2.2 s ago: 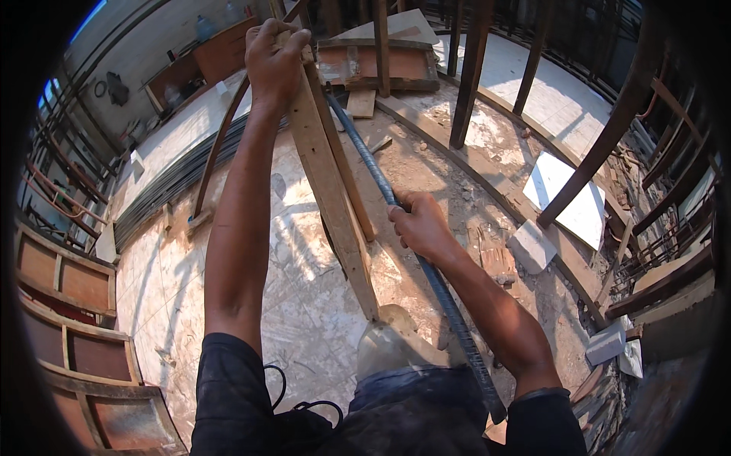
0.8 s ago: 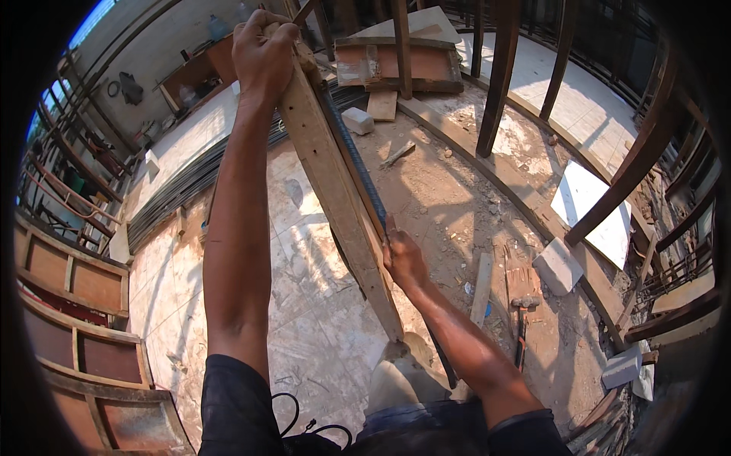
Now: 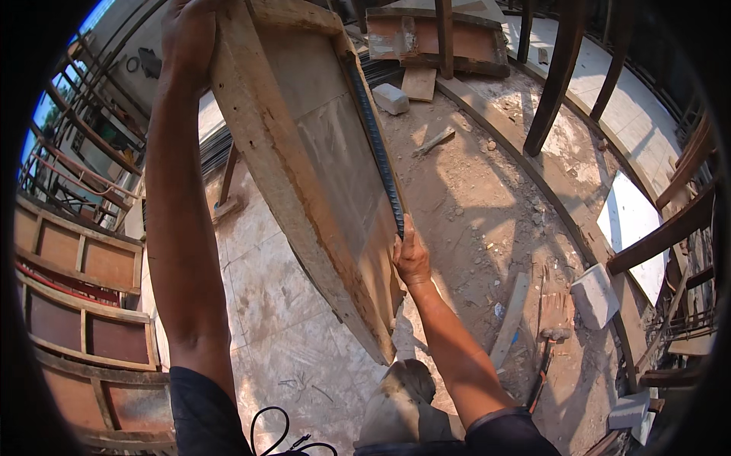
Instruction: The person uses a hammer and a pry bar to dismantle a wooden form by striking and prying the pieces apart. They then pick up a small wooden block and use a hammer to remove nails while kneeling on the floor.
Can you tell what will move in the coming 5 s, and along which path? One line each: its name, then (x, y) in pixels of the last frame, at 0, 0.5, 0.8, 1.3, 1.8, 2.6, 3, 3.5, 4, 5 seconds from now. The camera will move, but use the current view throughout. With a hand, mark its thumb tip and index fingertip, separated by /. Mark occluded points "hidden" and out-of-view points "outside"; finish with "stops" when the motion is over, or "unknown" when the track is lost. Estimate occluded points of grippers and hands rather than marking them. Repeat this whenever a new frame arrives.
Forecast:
wooden form panel: (320, 171) (313, 172) (313, 179) (320, 169) (326, 165) (303, 166) (270, 204) (223, 365) (246, 370) (517, 333)
blue steel pry bar: (396, 211) (403, 220) (419, 175) (414, 166) (409, 151) (424, 156) (485, 178) (477, 279) (441, 291) (516, 423)
left hand: outside outside outside outside outside (201, 28)/(208, 17) (146, 97)/(155, 91) (44, 207)/(65, 167) (66, 185)/(73, 165) (437, 407)/(407, 370)
right hand: (398, 239)/(408, 214) (407, 238)/(415, 239) (446, 234)/(458, 246) (441, 224)/(454, 233) (439, 209)/(453, 217) (455, 220)/(467, 229) (528, 268)/(542, 283) (512, 372)/(524, 389) (469, 370)/(483, 383) (515, 380)/(511, 397)

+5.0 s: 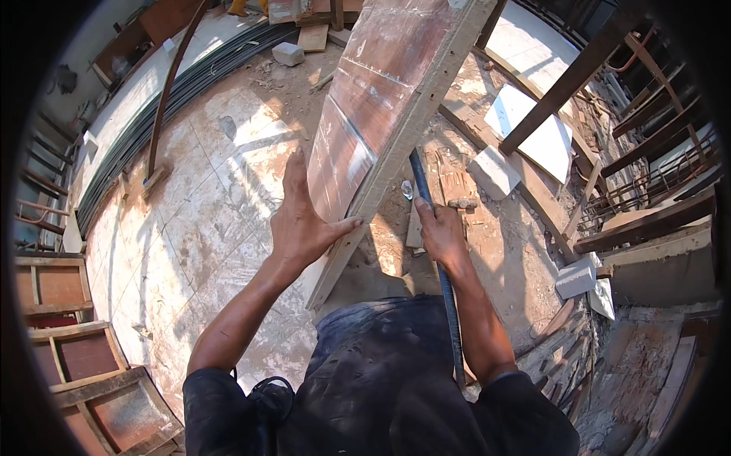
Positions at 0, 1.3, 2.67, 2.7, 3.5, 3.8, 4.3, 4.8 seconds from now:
wooden form panel: (377, 120) (298, 191) (271, 207) (269, 207) (296, 200) stops
blue steel pry bar: (440, 251) (372, 227) (265, 195) (262, 195) (261, 161) (282, 184) (284, 163) (289, 163)
left hand: (352, 218)/(309, 148) (279, 219)/(284, 183) (219, 229)/(214, 242) (218, 230)/(211, 244) (286, 219)/(262, 181) (288, 212)/(268, 175) (301, 213)/(279, 176) (301, 215)/(282, 176)
right hand: (416, 202)/(425, 230) (351, 192)/(356, 200) (268, 174)/(266, 178) (266, 175)/(265, 180) (276, 139)/(272, 141) (293, 155)/(292, 159) (299, 144)/(297, 146) (304, 142)/(301, 144)

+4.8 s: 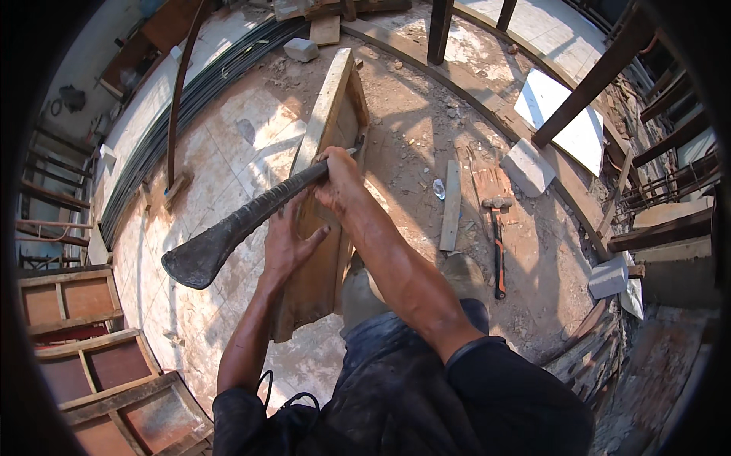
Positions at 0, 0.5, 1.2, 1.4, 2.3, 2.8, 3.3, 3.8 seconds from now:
wooden form panel: (320, 211) (321, 209) (324, 208) (333, 212) (339, 184) (339, 184) (333, 173) (336, 159)
blue steel pry bar: (308, 177) (313, 169) (283, 142) (291, 136) (307, 150) (314, 156) (388, 74) (394, 76)
left hand: (327, 231)/(303, 191) (330, 232)/(297, 186) (292, 161)/(283, 128) (305, 149)/(286, 118) (312, 148)/(300, 135) (340, 156)/(317, 115) (347, 123)/(347, 93) (366, 104)/(362, 76)
right hand: (323, 152)/(321, 155) (326, 145)/(324, 147) (308, 129)/(297, 135) (311, 124)/(299, 132) (379, 202)/(399, 166) (344, 149)/(353, 157) (371, 68)/(375, 88) (382, 67)/(382, 85)

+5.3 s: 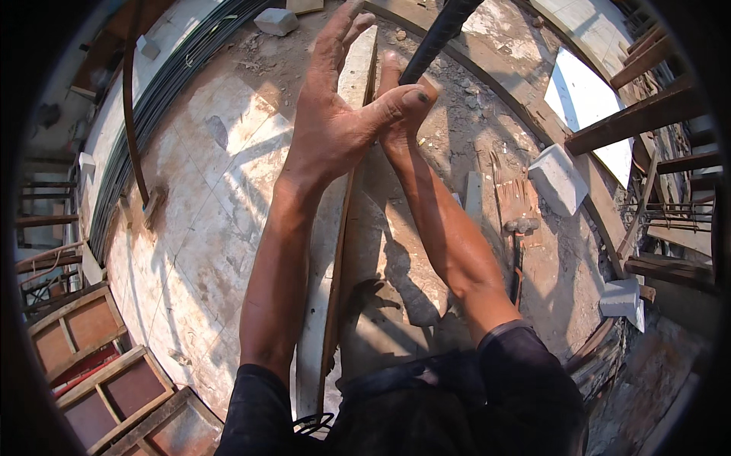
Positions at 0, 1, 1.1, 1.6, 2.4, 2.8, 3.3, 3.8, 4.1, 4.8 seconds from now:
wooden form panel: (331, 222) (331, 222) (331, 222) (331, 222) (331, 222) (331, 222) (320, 269) (315, 234) (310, 238) (302, 249)
blue steel pry bar: (417, 66) (330, 40) (311, 42) (324, 52) (346, 70) (365, 57) (290, 110) (323, 296) (324, 296) (343, 278)
short wooden plank: (473, 196) (454, 205) (416, 209) (396, 178) (411, 180) stops
left hand: (408, 87)/(362, 19) (382, 42)/(390, 44) (349, 42)/(362, 42) (369, 51)/(377, 35) (395, 91)/(395, 75) (396, 112)/(373, 95) (316, 281)/(270, 238) (299, 272)/(260, 229) (292, 268)/(252, 223) (282, 272)/(245, 228)
right hand: (386, 60)/(381, 86) (451, 253)/(473, 234) (438, 250)/(450, 225) (437, 209)/(431, 178) (434, 112)/(444, 59) unknown

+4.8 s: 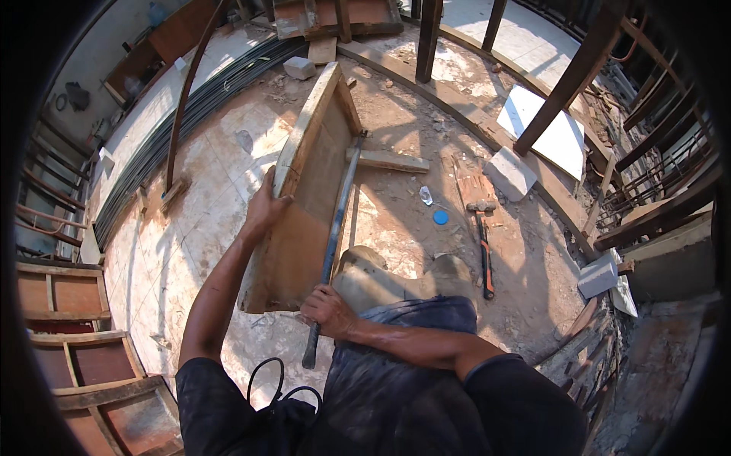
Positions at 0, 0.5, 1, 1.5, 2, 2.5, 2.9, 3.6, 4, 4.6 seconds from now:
wooden form panel: (306, 194) (299, 202) (310, 197) (319, 199) (315, 210) (232, 260) (169, 292) (70, 284) (80, 311) (99, 356)
blue steel pry bar: (332, 242) (458, 185) (457, 208) stops
left hand: (291, 198)/(271, 168) (285, 202)/(262, 183) (301, 255)/(270, 211) (306, 255)/(285, 211) (280, 243)/(264, 244) (157, 256)/(170, 276) (72, 306)/(96, 312) outside outside (87, 423)/(108, 437)
right hand: (303, 317)/(309, 314) (529, 199)/(519, 203) (516, 241)/(506, 246) (507, 302)/(502, 304) (444, 341)/(458, 316) (273, 404)/(275, 324) (79, 262)/(81, 236) unknown

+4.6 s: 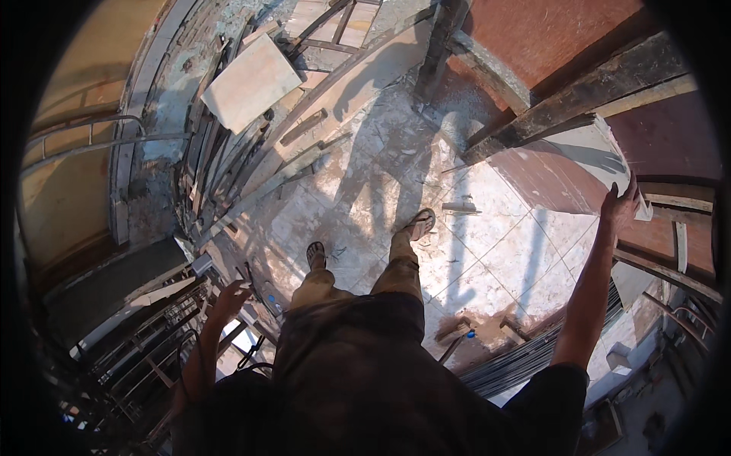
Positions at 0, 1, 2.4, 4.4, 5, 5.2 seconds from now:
wooden form panel: (571, 171) (556, 188) hidden hidden hidden hidden
hammer with orange and black handle: (242, 294) (242, 294) (242, 294) (255, 300) (256, 282) (257, 284)
small wooden block with nails: (460, 209) (466, 212) (304, 338) (261, 311) stops
left hand: (248, 291)/(247, 281) (349, 320)/(343, 303) (311, 341)/(317, 342) (263, 312)/(266, 313) stops
right hand: (613, 181)/(627, 172) (461, 209)/(464, 219) (333, 284)/(335, 273) (259, 279)/(254, 278) (254, 261)/(248, 257) (263, 265)/(265, 261)

